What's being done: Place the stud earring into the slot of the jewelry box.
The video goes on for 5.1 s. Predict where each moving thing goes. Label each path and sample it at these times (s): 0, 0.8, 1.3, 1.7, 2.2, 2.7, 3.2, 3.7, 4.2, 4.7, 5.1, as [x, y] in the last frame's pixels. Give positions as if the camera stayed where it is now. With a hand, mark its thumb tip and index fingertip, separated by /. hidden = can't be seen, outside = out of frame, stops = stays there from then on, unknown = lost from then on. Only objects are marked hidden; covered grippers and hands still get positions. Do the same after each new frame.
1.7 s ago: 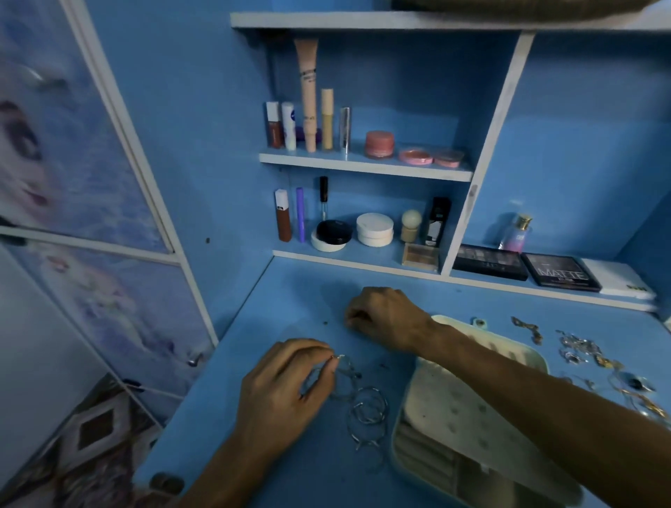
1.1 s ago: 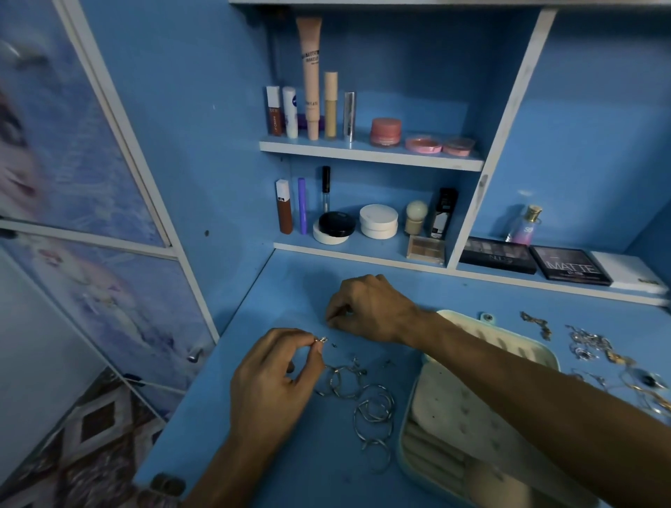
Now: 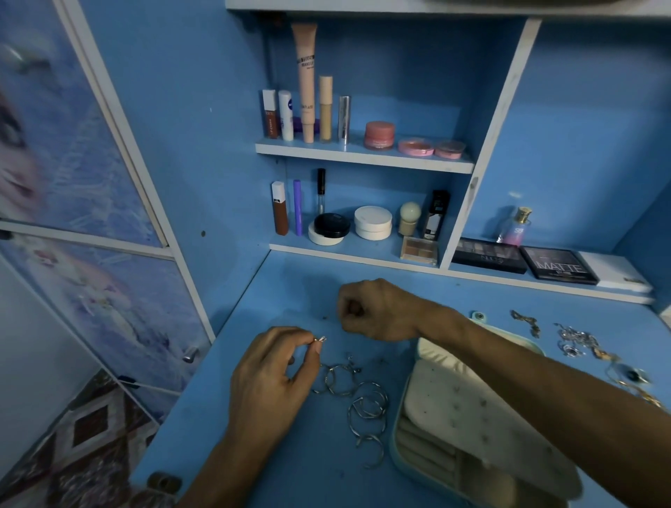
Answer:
mint jewelry box with hinged earring panel: [477, 421] [483, 423] [477, 413] [478, 404] [476, 406] [475, 405] [481, 413] [489, 419] stops
starfish stud earring: [320, 339] [462, 453] [508, 365] [541, 350] [545, 346] [543, 343] [549, 362] hidden hidden hidden hidden
left hand: [316, 344]/[313, 343] [449, 451]/[448, 442] [504, 369]/[497, 357] [535, 346]/[526, 340] [541, 340]/[527, 343] [536, 335]/[525, 342] [542, 353]/[530, 330] [517, 418]/[504, 413] [512, 428]/[511, 421] stops
right hand: [344, 322]/[344, 321] [506, 353]/[497, 351] [557, 329]/[554, 335] [549, 310]/[544, 310] [547, 311]/[542, 311] [545, 313]/[538, 311] [553, 339]/[539, 339] [550, 414]/[536, 408] [544, 418]/[534, 415] [547, 431]/[532, 415] [542, 427]/[524, 419]

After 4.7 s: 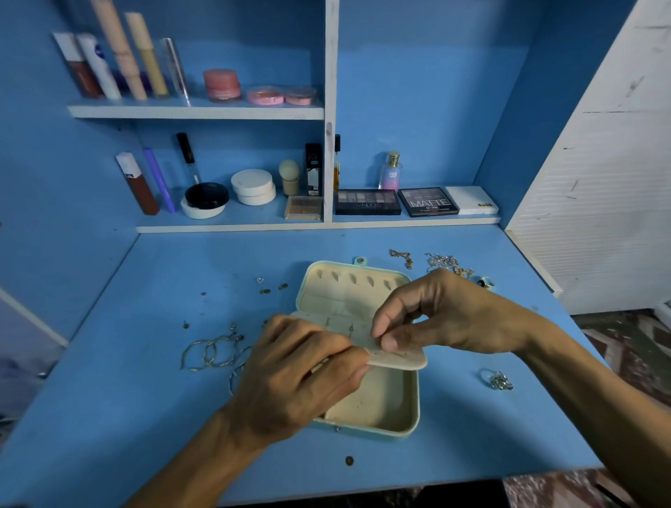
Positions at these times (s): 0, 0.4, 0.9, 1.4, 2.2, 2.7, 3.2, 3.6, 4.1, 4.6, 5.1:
mint jewelry box with hinged earring panel: [360, 351] [360, 351] [360, 350] [360, 349] [359, 350] [360, 350] [360, 350] [360, 349] [356, 345] [352, 335] [352, 339]
left hand: [364, 354]/[356, 346] [363, 355]/[355, 346] [365, 355]/[356, 349] [363, 354]/[356, 347] [361, 350]/[356, 349] [363, 354]/[355, 352] [363, 351]/[352, 348] [360, 352]/[347, 352] [376, 275]/[354, 253] [297, 251]/[301, 241] [297, 281]/[304, 282]
right hand: [388, 345]/[376, 335] [385, 343]/[373, 340] [385, 347]/[374, 346] [385, 348]/[376, 343] [387, 343]/[376, 351] [372, 353]/[376, 359] [376, 348]/[375, 356] [375, 355]/[380, 358] [400, 243]/[387, 262] [393, 247]/[386, 253] [392, 260]/[381, 267]

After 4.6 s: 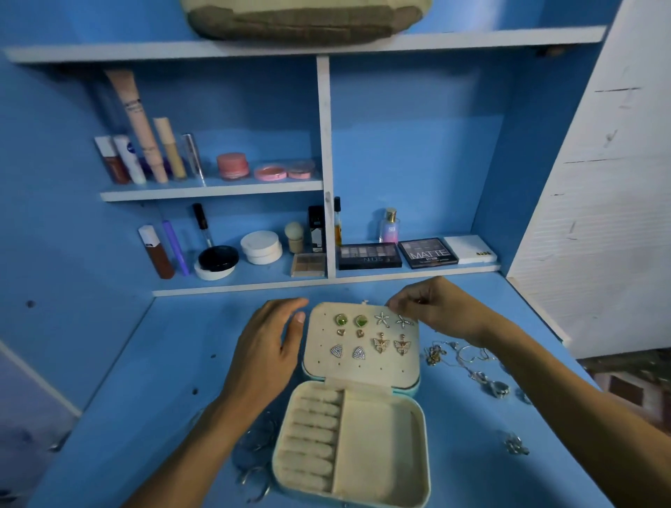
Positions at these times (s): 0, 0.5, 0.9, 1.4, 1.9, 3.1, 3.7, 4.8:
tiny silver stud earring: [265, 341] [265, 341] [265, 341] [265, 341] hidden hidden [347, 310] [324, 311]
left hand: [299, 314]/[304, 302] [301, 342]/[308, 342] [277, 337]/[283, 334] [195, 351]/[201, 341] [203, 355]/[209, 348] [284, 322]/[295, 314] [309, 315]/[327, 311] [309, 313]/[309, 293]
right hand: [393, 304]/[386, 310] [393, 315]/[384, 323] [390, 312]/[380, 318] [298, 333]/[286, 335] [262, 333]/[259, 335] [324, 299]/[313, 300] [355, 311]/[347, 310] [336, 309]/[327, 317]

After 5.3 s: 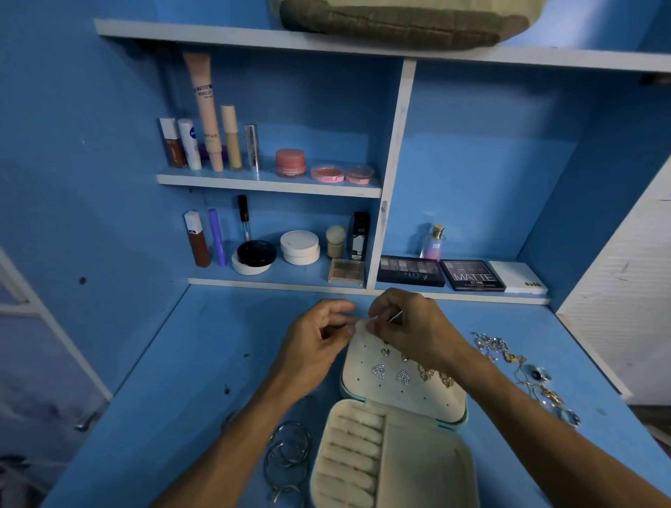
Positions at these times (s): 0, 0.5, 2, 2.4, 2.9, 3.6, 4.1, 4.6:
mint jewelry box with hinged earring panel: [399, 419] [399, 419] [399, 419] [399, 419] [399, 419] [396, 424] [412, 431] [407, 461]
tiny silver stud earring: [368, 325] [369, 332] [362, 339] [362, 339] [362, 339] hidden hidden hidden
left hand: [352, 328]/[354, 306] [332, 332]/[339, 321] [218, 342]/[223, 332] [221, 343]/[228, 335] [349, 329]/[352, 328] [367, 331]/[368, 324] [368, 333]/[370, 327] [343, 403]/[342, 395]
right hand: [368, 322]/[372, 315] [370, 329]/[370, 330] [242, 346]/[240, 347] [263, 339]/[255, 347] [388, 314]/[371, 315] [416, 321]/[408, 319] [446, 287]/[436, 285] [399, 356]/[387, 354]

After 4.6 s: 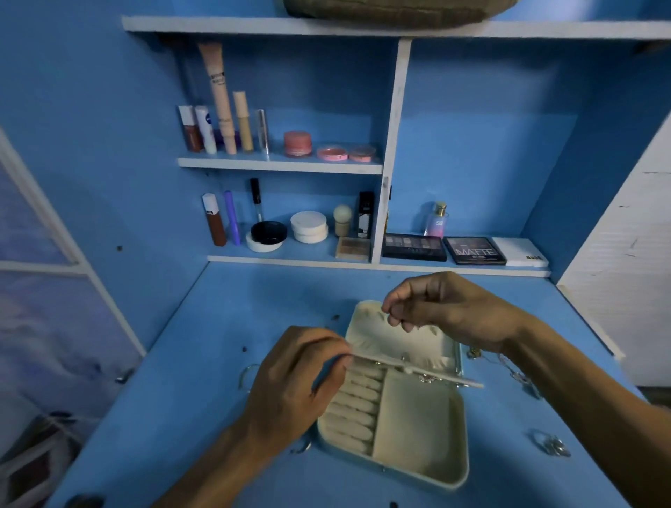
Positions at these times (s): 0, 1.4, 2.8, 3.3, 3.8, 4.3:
right hand: [395, 311]/[385, 310] [355, 348]/[349, 343] [353, 348]/[349, 349] [353, 344]/[347, 347] [348, 347]/[343, 353] [350, 348]/[346, 354]

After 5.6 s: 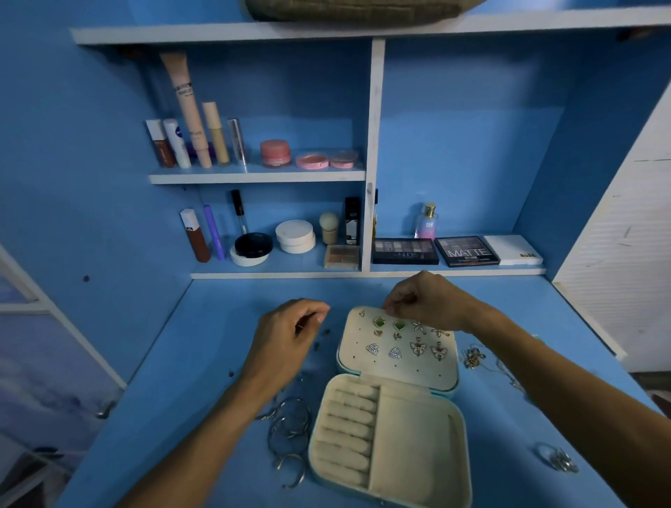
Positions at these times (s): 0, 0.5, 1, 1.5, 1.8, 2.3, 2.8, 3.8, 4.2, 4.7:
tiny silver stud earring: hidden [274, 375] [276, 389] [265, 356] [237, 330] [235, 331] [226, 329] [235, 331] [329, 325] [354, 329]
left hand: [317, 315]/[326, 309] [268, 333]/[275, 326] [272, 382]/[273, 378] [263, 355]/[264, 359] [231, 332]/[234, 335] [228, 333]/[230, 336] [219, 331]/[221, 331] [228, 333]/[229, 337] [323, 325]/[326, 328] [350, 329]/[354, 331]
right hand: [390, 310]/[384, 311] [383, 307]/[374, 307] [334, 323]/[325, 324] [313, 321]/[307, 322] [277, 331]/[278, 330] [282, 329]/[284, 329] [260, 340]/[253, 339] [272, 338]/[271, 329] [368, 317]/[358, 316] [386, 309]/[377, 307]

